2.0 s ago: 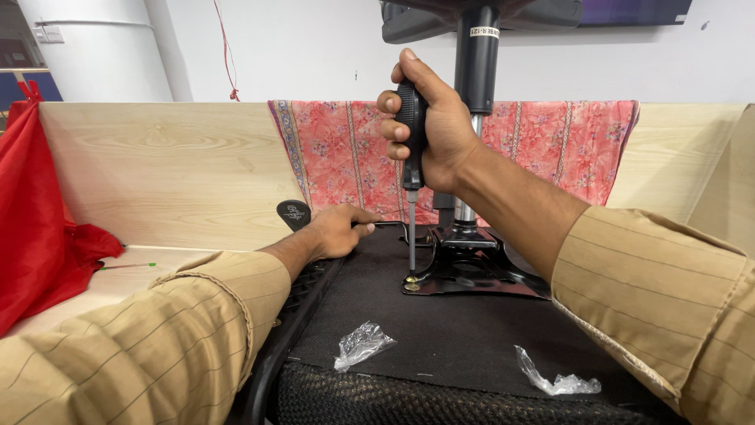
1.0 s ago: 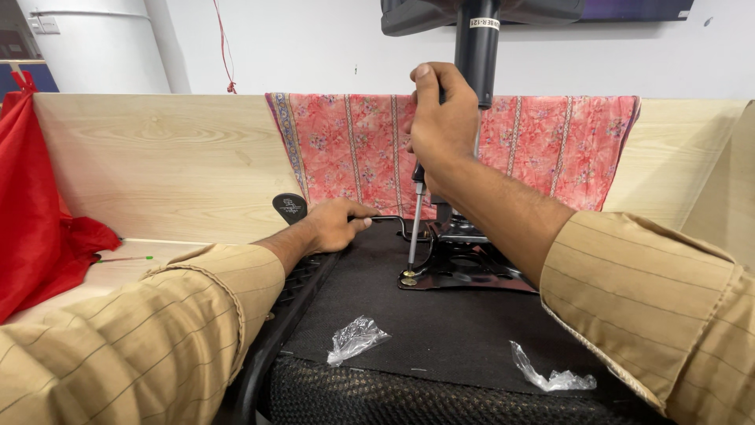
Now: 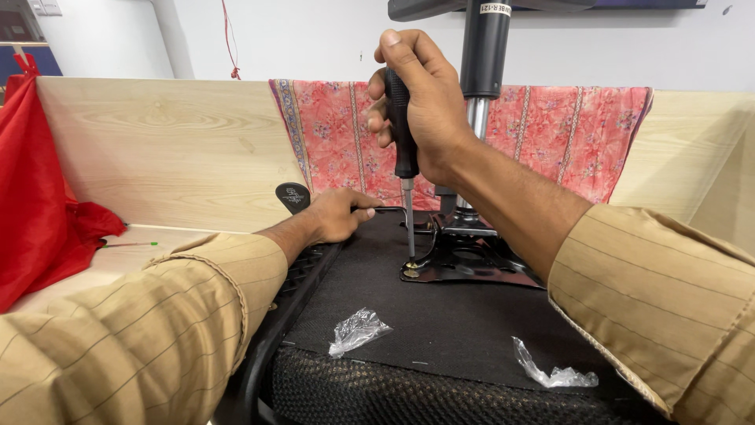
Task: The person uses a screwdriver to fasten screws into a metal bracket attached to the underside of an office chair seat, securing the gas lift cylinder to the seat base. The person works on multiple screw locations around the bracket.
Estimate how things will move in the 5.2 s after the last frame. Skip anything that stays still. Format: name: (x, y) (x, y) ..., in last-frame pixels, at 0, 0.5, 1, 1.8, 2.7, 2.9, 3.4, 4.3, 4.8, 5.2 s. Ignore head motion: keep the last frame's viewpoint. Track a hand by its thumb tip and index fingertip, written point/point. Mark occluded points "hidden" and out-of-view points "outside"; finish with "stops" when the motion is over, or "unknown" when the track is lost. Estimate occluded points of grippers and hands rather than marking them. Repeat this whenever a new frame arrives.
right hand: (388, 34)/(380, 60) (430, 39)/(405, 63) (377, 29)/(369, 62) (419, 36)/(404, 46) (420, 35)/(401, 50) (427, 20)/(412, 51) (382, 44)/(384, 53) (402, 60)/(401, 61) (417, 39)/(381, 51) (419, 49)/(388, 52)

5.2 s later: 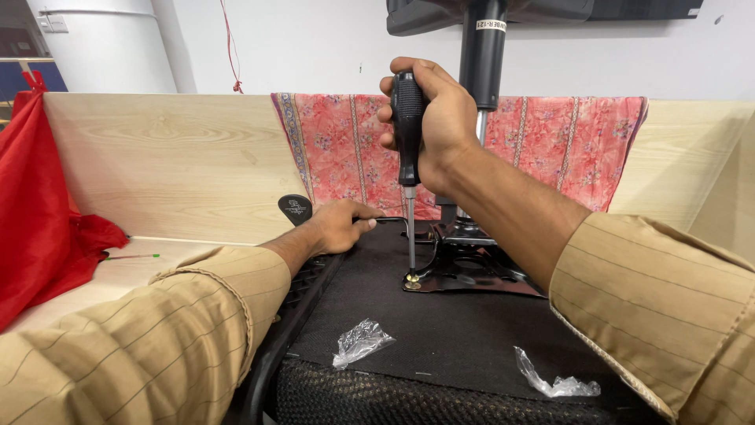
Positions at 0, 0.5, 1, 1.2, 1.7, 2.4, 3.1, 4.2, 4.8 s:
black-handled screwdriver: (408, 164) (409, 167) (459, 176) (491, 213) (472, 254) (522, 229) (697, 243) outside outside
brass screw: (412, 279) (416, 279) (416, 278) (415, 279) hidden hidden hidden hidden (713, 391)
left hand: (374, 224)/(380, 215) (373, 223)/(378, 213) (372, 224)/(378, 214) (370, 223)/(378, 214) (368, 224)/(377, 213) (369, 220)/(371, 215) (491, 188)/(433, 139) (502, 215)/(491, 180) (504, 216)/(494, 183)
right hand: (422, 65)/(392, 67) (406, 51)/(390, 69) (363, 159)/(380, 164) (396, 276)/(408, 265) (407, 291)/(405, 278) (457, 263)/(459, 246) (605, 234)/(620, 229) (705, 392)/(702, 385) (691, 378)/(701, 374)

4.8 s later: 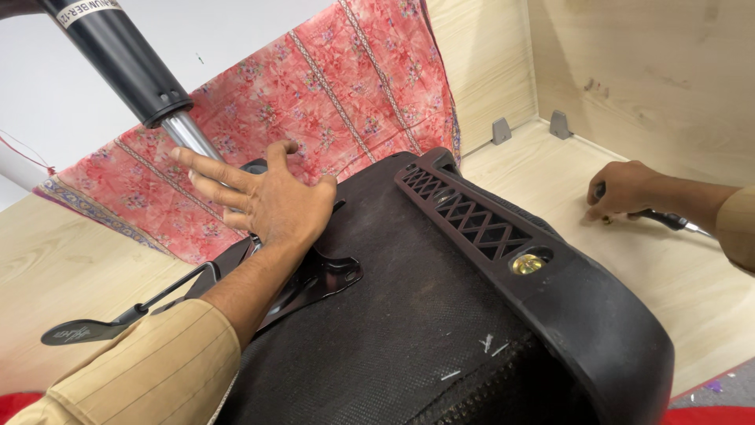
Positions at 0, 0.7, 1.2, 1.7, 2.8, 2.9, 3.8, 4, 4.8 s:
black-handled screwdriver: (663, 218) (531, 53) (318, 77) (284, 109) (303, 126) (303, 126) (290, 134) (297, 131) (304, 129)
left hand: (322, 185)/(293, 155) (252, 167)/(230, 165) (240, 178)/(223, 165) (244, 169)/(240, 178) (232, 160)/(241, 170) (232, 160)/(241, 170) (236, 160)/(245, 168) stops
right hand: (587, 217)/(596, 207) (414, 20)/(427, 23) (246, 1)/(241, 1) (224, 50)/(225, 34) (264, 76)/(258, 64) (263, 78)/(257, 64) (232, 76)/(241, 79) (250, 71)/(259, 72) (261, 65)/(261, 66)

